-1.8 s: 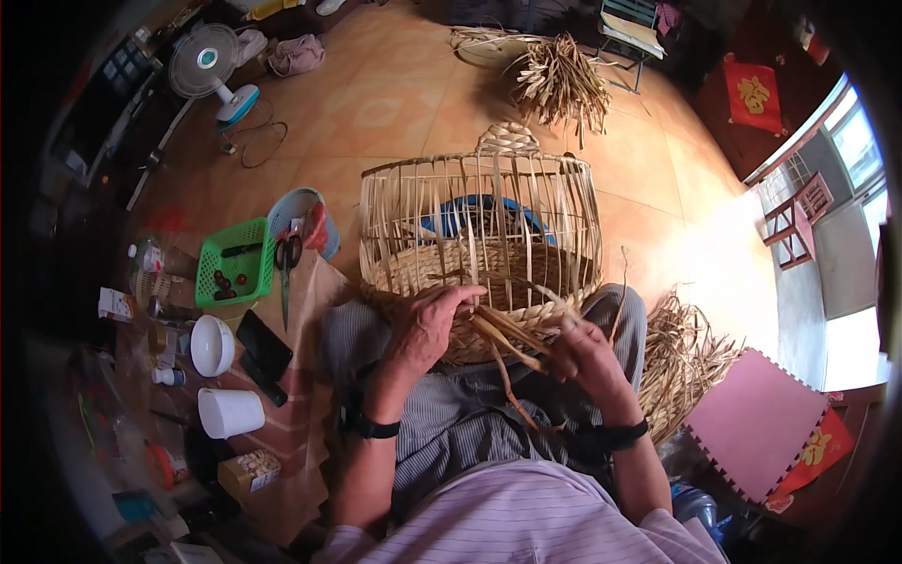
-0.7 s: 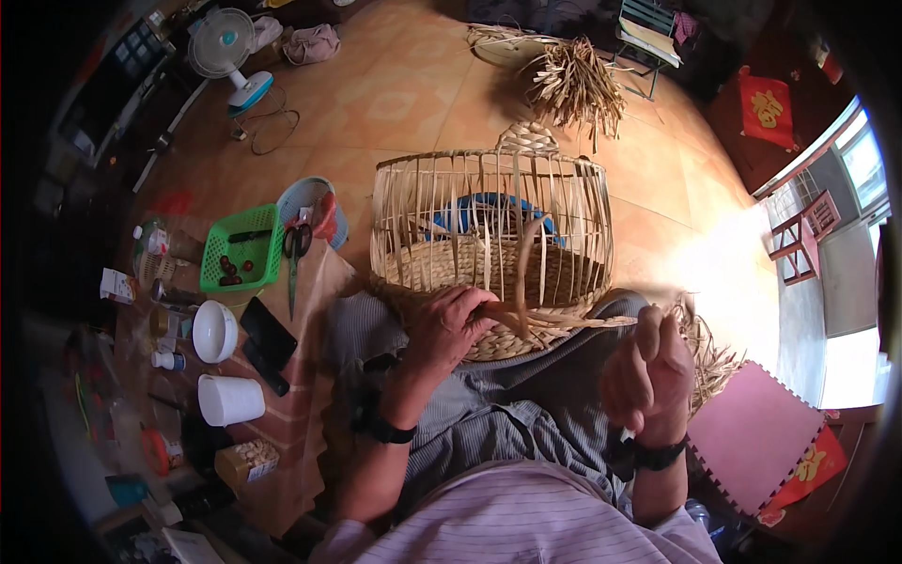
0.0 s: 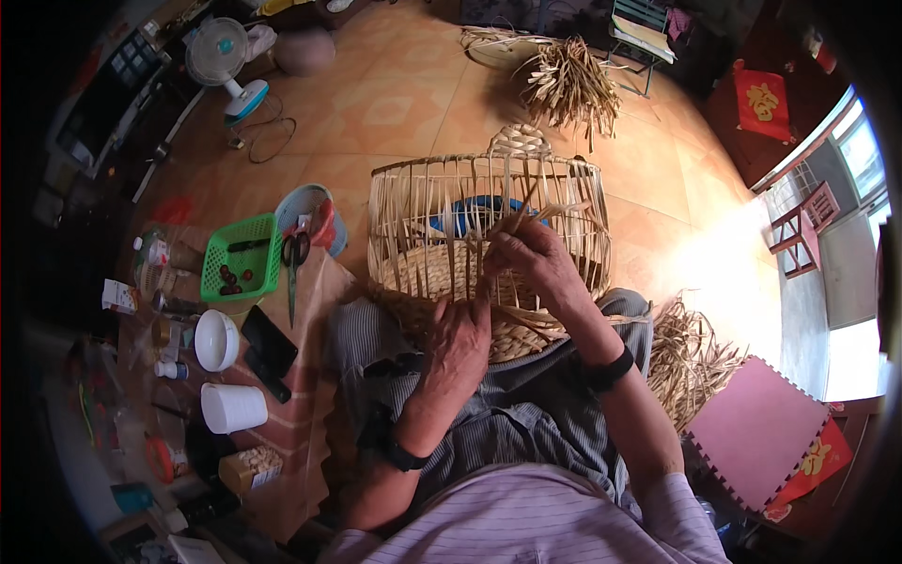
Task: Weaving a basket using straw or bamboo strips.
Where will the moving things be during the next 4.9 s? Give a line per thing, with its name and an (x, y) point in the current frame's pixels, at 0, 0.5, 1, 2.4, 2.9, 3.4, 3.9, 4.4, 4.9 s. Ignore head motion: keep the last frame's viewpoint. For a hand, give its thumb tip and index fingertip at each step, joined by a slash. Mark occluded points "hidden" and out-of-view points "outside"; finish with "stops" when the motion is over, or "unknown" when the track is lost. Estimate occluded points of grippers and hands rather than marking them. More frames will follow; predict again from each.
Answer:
half-woven straw basket: (488, 254) (491, 252) (491, 251) (490, 253) (490, 251) (489, 256) (490, 252) (495, 250) (518, 244)
left hand: (481, 323)/(481, 276) (481, 323)/(487, 309) (459, 321)/(481, 298) (500, 321)/(500, 300) (500, 318)/(497, 294) (498, 322)/(496, 300) (508, 332)/(506, 302) (497, 325)/(501, 291) (487, 306)/(487, 297)
right hand: (501, 232)/(493, 236) (486, 287)/(490, 283) (540, 292)/(540, 280) (648, 297)/(615, 314) (521, 269)/(516, 276) (510, 277)/(514, 276) (516, 295)/(517, 265) (545, 308)/(549, 294) (531, 314)/(522, 335)

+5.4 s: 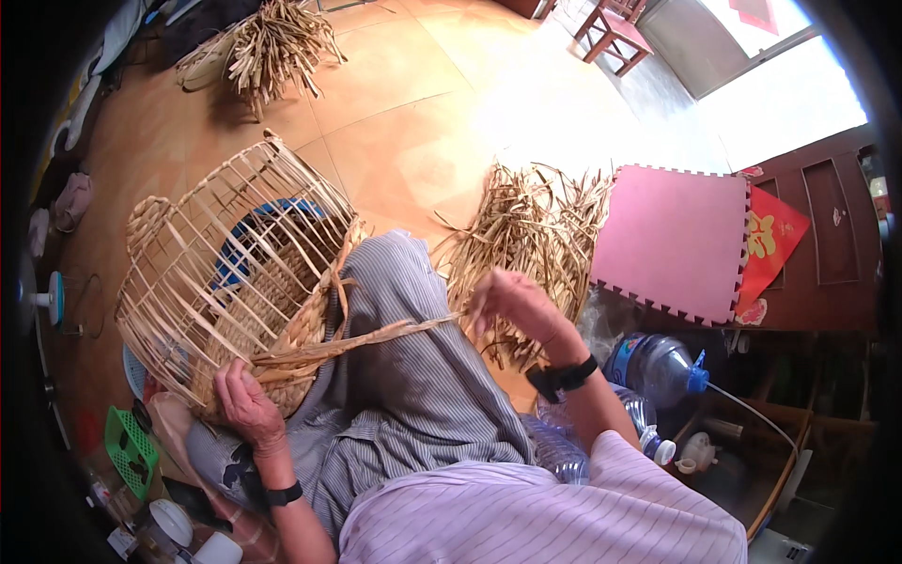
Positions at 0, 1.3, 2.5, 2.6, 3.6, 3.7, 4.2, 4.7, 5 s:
half-woven straw basket: (237, 282) (243, 272) (232, 292) (229, 296) (216, 313) stops
flat straw strip: hidden (494, 328) (410, 307) (387, 325) (400, 397) (398, 394) (395, 388) (380, 321) (364, 303)
left hand: (242, 371)/(239, 358) (239, 377)/(237, 369) (249, 372)/(236, 354) (248, 374)/(235, 356) (282, 386)/(281, 385) (279, 383)/(282, 382) (293, 389)/(289, 384) (264, 356)/(249, 346) (260, 351)/(250, 332)
right hand: (501, 268)/(482, 301) (491, 348)/(479, 335) (435, 328)/(430, 315) (416, 337)/(412, 322) (315, 418)/(306, 401) (313, 417)/(302, 399) (316, 402)/(294, 387) (281, 327)/(284, 314) (275, 345)/(275, 325)

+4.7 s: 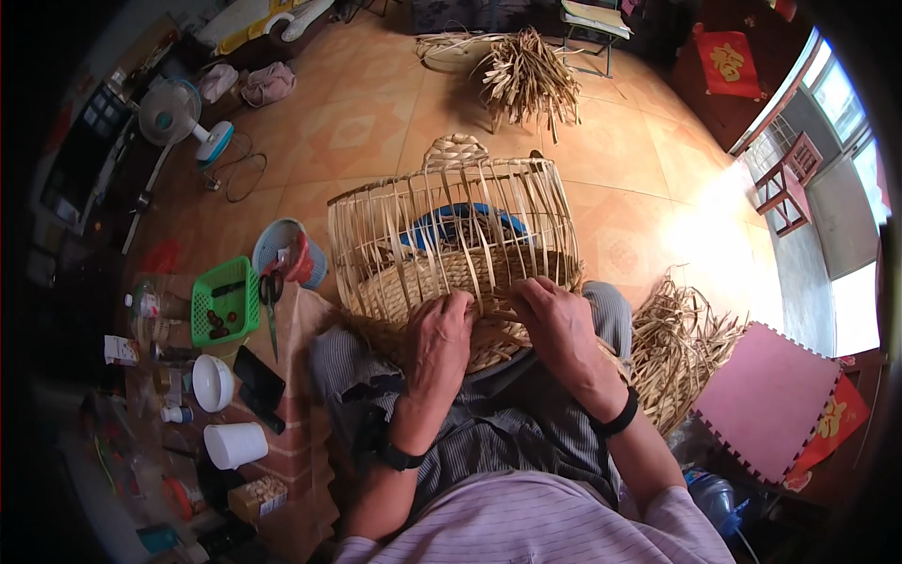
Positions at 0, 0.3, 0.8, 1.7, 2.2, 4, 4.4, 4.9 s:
flat straw strip: (592, 340) (581, 322) (578, 329) (584, 329) (545, 299) (552, 302) hidden hidden
left hand: (470, 316)/(467, 302) (464, 311)/(467, 292) (459, 315)/(467, 290) (459, 319)/(469, 299) (471, 316)/(471, 302) (482, 336)/(484, 312) (480, 327)/(476, 305) (493, 342)/(477, 297)
right hand: (512, 303)/(518, 296) (488, 314)/(500, 299) (482, 312)/(487, 296) (507, 329)/(497, 310) (570, 301)/(555, 277) (614, 361)/(585, 381) (512, 280)/(512, 286) (485, 278)/(487, 275)

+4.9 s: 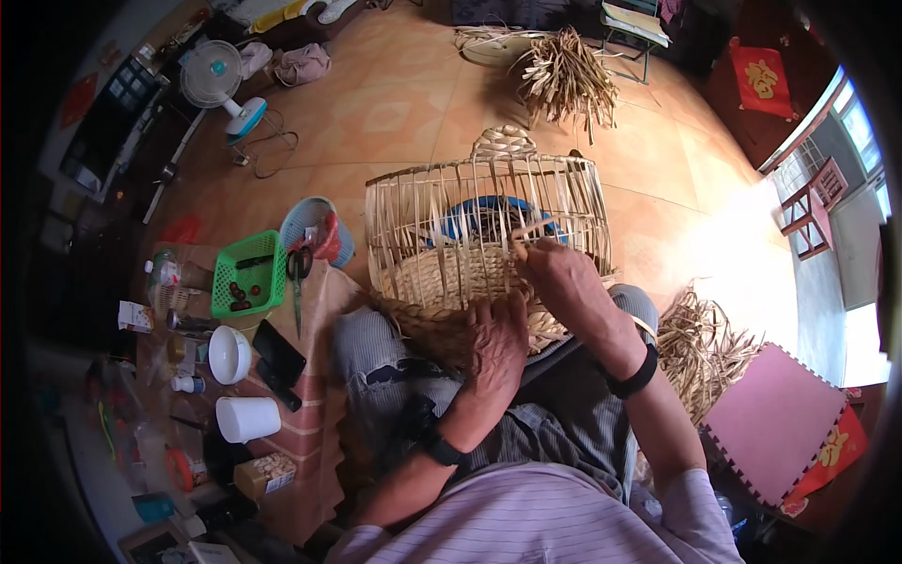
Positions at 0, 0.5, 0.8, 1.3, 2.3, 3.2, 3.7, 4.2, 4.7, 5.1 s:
half-woven straw basket: (488, 257) (492, 255) (488, 252) (489, 252) (477, 243) (469, 238) (463, 243) (465, 247) (470, 242) (472, 242)
long tapered straw strip: hidden hidden hidden hidden hidden hidden hidden hidden (648, 398) (702, 382)
long pale straw strip: hidden hidden hidden hidden hidden hidden hidden hidden (646, 402) (698, 390)
left hand: (521, 336)/(511, 290) (524, 337)/(519, 309) (525, 336)/(525, 301) (519, 342)/(520, 315) (427, 336)/(422, 307) (411, 338)/(396, 312) (396, 350)/(387, 320) (394, 353)/(386, 326) (399, 342)/(393, 319) (412, 341)/(402, 314)
right hand: (522, 271)/(524, 268) (541, 278)/(544, 256) (573, 314)/(577, 304) (555, 290)/(555, 292) (687, 353)/(666, 367) (669, 396)/(676, 392) (681, 359)/(691, 347) (669, 374)/(677, 368) (628, 405)/(632, 406) (707, 375)/(698, 380)

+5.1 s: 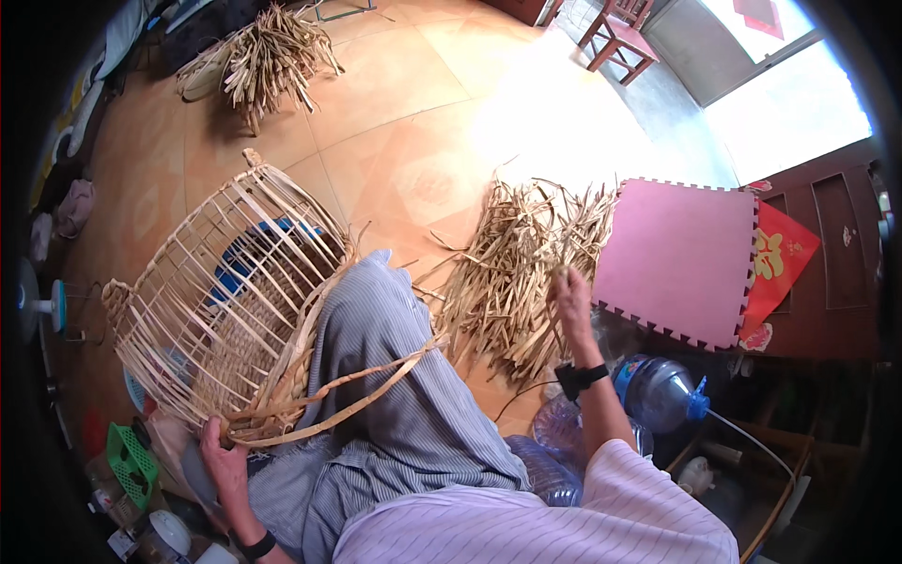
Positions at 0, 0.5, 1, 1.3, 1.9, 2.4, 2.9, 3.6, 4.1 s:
half-woven straw basket: (234, 305) (230, 308) (232, 320) stops
long tapered straw strip: (555, 279) (569, 293) (510, 417) (484, 458) (367, 444) (340, 468) (309, 459) (317, 377) (317, 373)
long pale straw strip: (555, 290) (553, 318) (461, 525) outside (313, 513) (285, 553) (263, 552) stops
left hand: (245, 435)/(219, 422) (217, 447)/(198, 428) (469, 459)/(464, 403) (462, 466)/(464, 443) (300, 499)/(297, 498) (311, 493)/(298, 485) (284, 492)/(272, 483) (246, 402)/(233, 389) (242, 403)/(230, 398)
right hand: (556, 270)/(550, 279) (626, 222)/(612, 221) (594, 283)/(564, 314) (583, 303)/(569, 372) (496, 321)/(471, 344) (347, 490)/(332, 475) (301, 466)/(298, 456) (265, 390)/(271, 379) (264, 394)/(273, 383)

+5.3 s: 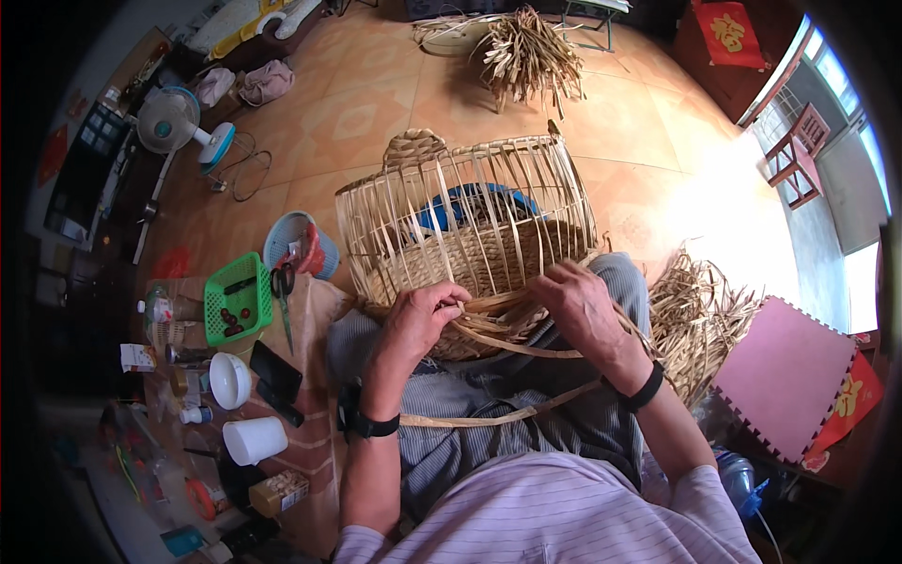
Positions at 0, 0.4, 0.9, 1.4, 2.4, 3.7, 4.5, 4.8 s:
long tapered straw strip: (567, 288) (562, 299) (554, 299) (553, 300) (562, 301) (584, 304) hidden hidden
left hand: (455, 309)/(461, 292) (454, 308)/(460, 296) (457, 306)/(464, 296) (456, 319)/(458, 311) (465, 320)/(456, 304) (490, 324)/(478, 304) (481, 332)/(473, 300) (461, 333)/(463, 298)
right hand: (541, 307)/(534, 293) (508, 339)/(505, 316) (519, 353)/(520, 346) (538, 394)/(552, 388) (546, 344)/(535, 346) (474, 285)/(463, 263) (529, 284)/(536, 275) (512, 263)/(522, 251)

